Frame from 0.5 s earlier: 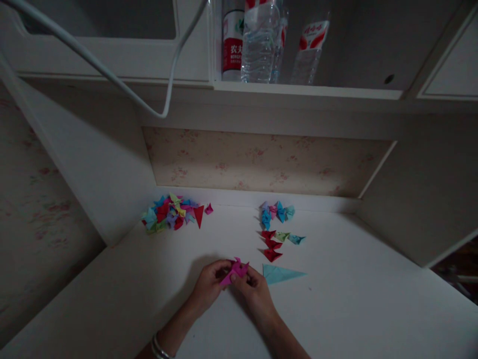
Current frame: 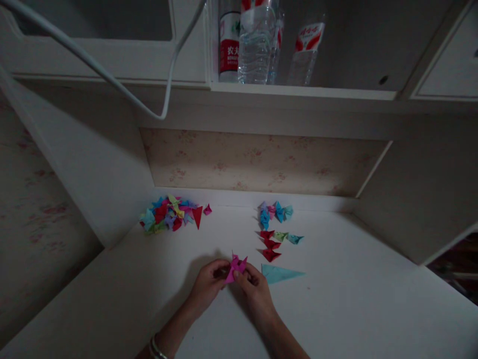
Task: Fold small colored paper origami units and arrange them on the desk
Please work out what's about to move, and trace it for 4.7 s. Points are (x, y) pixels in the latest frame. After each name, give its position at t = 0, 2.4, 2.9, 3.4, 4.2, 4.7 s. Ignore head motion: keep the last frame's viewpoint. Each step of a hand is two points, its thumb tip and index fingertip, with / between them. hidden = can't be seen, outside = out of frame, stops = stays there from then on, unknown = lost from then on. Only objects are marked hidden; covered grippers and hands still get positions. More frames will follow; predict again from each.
magenta paper crane: (236, 267) hidden (298, 215) stops

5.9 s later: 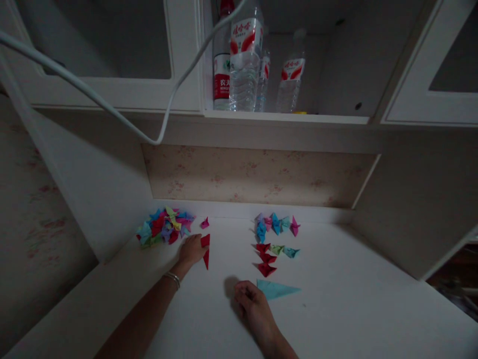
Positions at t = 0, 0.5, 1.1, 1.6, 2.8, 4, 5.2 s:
red paper airplane: (206, 249) (215, 261) (231, 280) (228, 276) (235, 276) (235, 277) (237, 265)
right hand: (234, 290)/(236, 293) (235, 291)/(236, 292) (241, 281)/(237, 293) (245, 281)/(247, 275) (247, 278)/(243, 289) (247, 277)/(245, 290) (229, 311)/(224, 323)

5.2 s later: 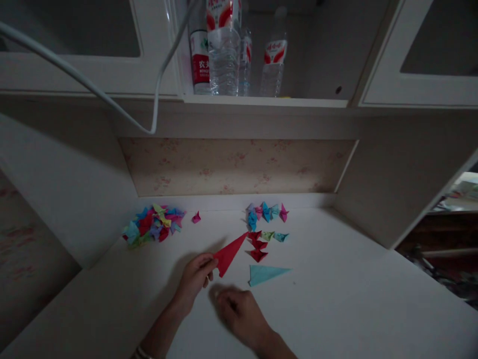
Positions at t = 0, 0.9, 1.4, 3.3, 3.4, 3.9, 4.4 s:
red paper airplane: (229, 254) (273, 272) stops
magenta paper boat: (196, 217) (196, 217) (196, 217) (190, 218) (193, 222) (217, 277) (217, 282)
left hand: (219, 259)/(217, 260) (260, 268)/(260, 273) (257, 269)/(255, 277) (210, 276)/(202, 289) (208, 273)/(202, 286) (208, 273)/(210, 285) (210, 280)/(213, 282)
right hand: (222, 298)/(219, 309) (222, 314)/(221, 322) (223, 314)/(220, 321) (191, 221)/(193, 221) (195, 224)/(195, 226) (226, 278)/(222, 283) (228, 281)/(222, 283)

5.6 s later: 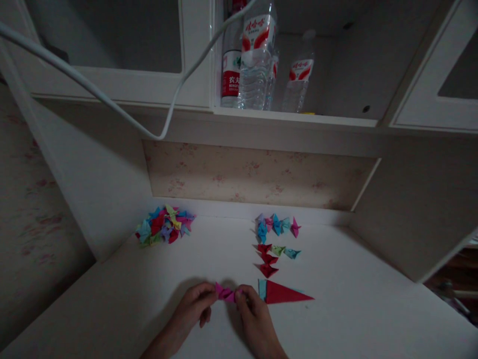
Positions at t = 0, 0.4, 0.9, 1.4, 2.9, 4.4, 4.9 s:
magenta paper boat: (226, 293) (225, 293) (226, 292) (224, 292) (227, 296) (281, 262) (286, 261)
left hand: (220, 290)/(219, 296) (221, 289)/(222, 296) (220, 288)/(221, 294) (219, 288)/(221, 292) (221, 290)/(219, 291) (273, 259)/(273, 260) (281, 256)/(284, 258)

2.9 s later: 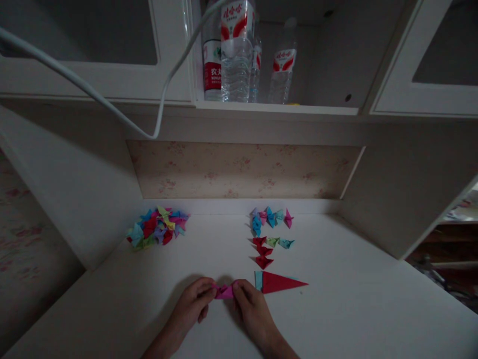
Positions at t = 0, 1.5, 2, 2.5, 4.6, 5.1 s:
magenta paper boat: (224, 291) (274, 254) (280, 252) hidden (276, 252) (276, 252)
lavender paper crane: (160, 232) (160, 232) (160, 232) (160, 232) (158, 227) (175, 241)
left hand: (217, 287)/(216, 288) (267, 251)/(267, 253) (275, 248)/(278, 250) unknown

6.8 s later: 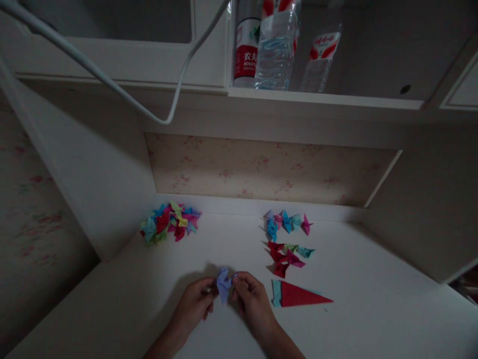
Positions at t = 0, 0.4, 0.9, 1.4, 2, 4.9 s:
lavender paper crane: (224, 284) (223, 286) (224, 286) (225, 284) (225, 286) (314, 224)
right hand: (235, 277)/(231, 284) (235, 277)/(231, 284) (234, 275)/(228, 279) (234, 277)/(231, 285) (235, 275)/(231, 286) (325, 217)/(324, 215)

